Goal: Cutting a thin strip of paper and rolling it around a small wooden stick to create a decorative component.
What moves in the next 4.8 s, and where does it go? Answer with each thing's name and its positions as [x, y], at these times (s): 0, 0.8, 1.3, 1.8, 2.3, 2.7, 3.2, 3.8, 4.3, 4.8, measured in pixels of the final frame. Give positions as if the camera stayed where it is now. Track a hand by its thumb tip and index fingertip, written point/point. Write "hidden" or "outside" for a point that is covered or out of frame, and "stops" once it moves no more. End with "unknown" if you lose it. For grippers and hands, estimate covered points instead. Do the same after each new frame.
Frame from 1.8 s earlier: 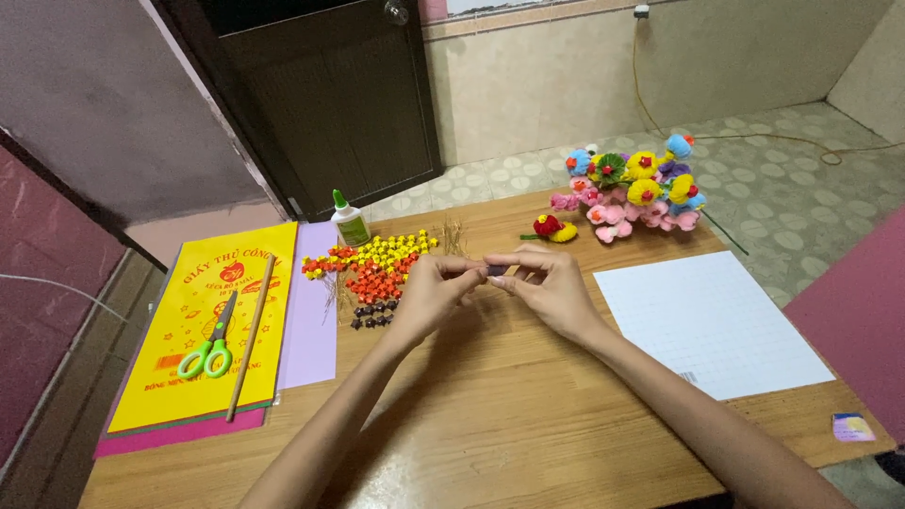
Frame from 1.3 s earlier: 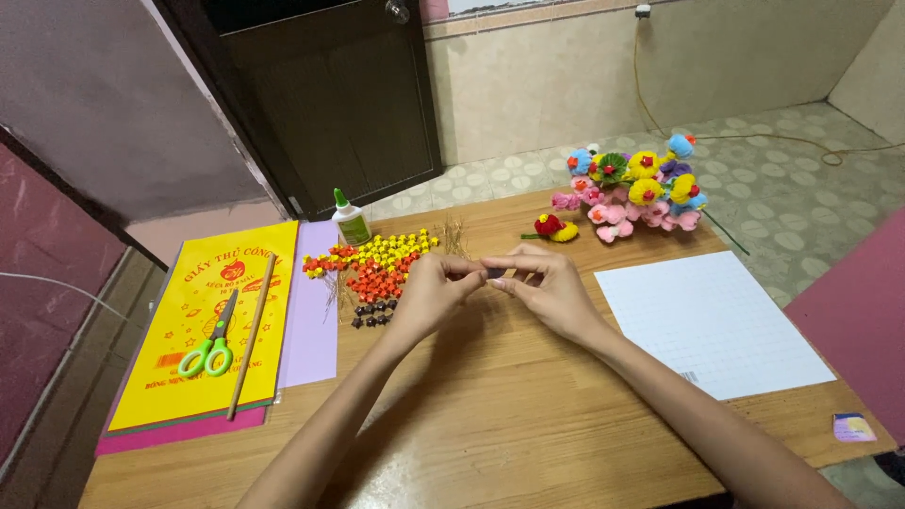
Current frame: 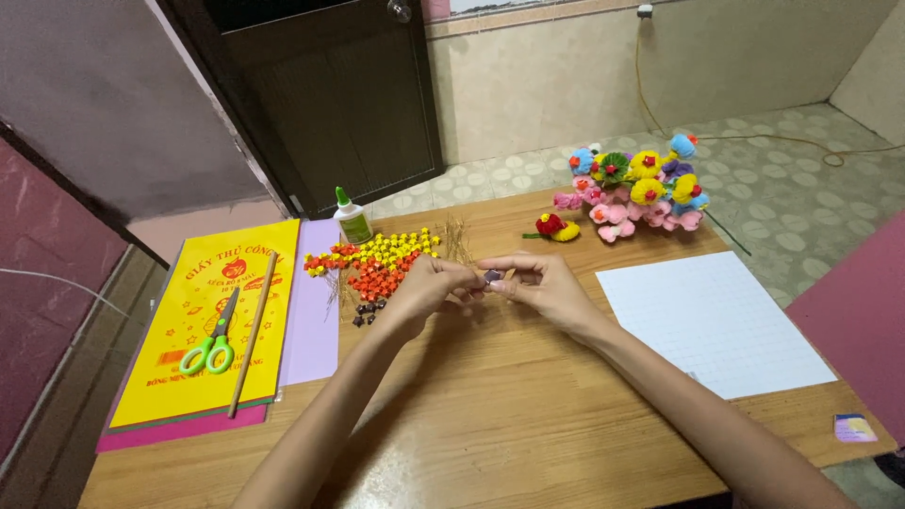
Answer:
left hand: [482, 284]/[486, 290] [484, 286]/[484, 294] [485, 286]/[484, 295] [483, 287]/[483, 295] [492, 277]/[498, 275] [495, 280]/[498, 279] [491, 293]/[491, 288] [486, 280]/[484, 289] [495, 267]/[494, 258] [495, 266]/[493, 263]
right hand: [487, 284]/[479, 257] [489, 289]/[482, 268] [486, 291]/[481, 270] [487, 294]/[480, 272] [491, 280]/[487, 256] [491, 286]/[485, 259] [486, 302]/[484, 272] [490, 299]/[490, 275] [496, 273]/[502, 256] [496, 272]/[502, 258]

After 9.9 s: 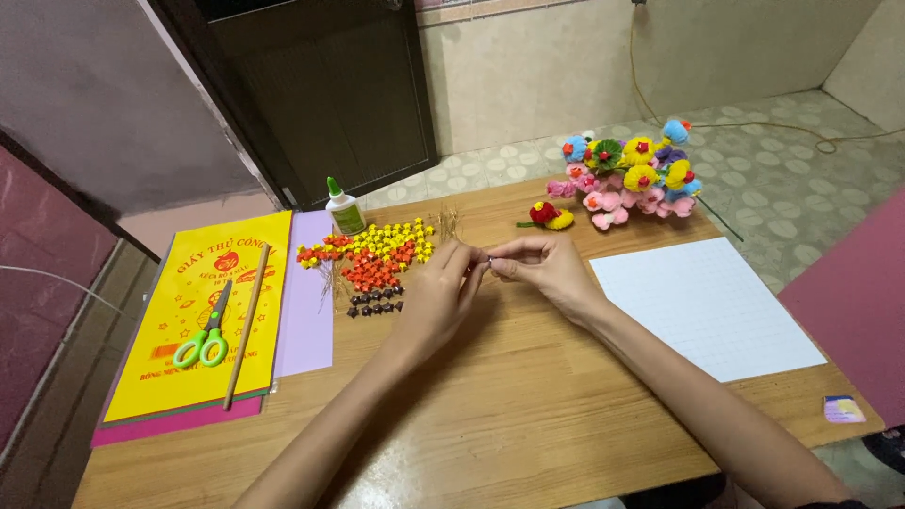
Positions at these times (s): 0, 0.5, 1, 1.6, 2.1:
small dark brown folded paper star: [489, 260] [490, 262] [432, 284] [399, 289] [400, 292]
left hand: [486, 265]/[483, 267] [482, 271]/[478, 273] [361, 307]/[352, 288] [302, 289]/[290, 272] [288, 281]/[292, 288]
right hand: [488, 264]/[487, 250] [485, 277]/[483, 254] [437, 292]/[429, 281] [404, 295]/[400, 289] [403, 291]/[402, 285]

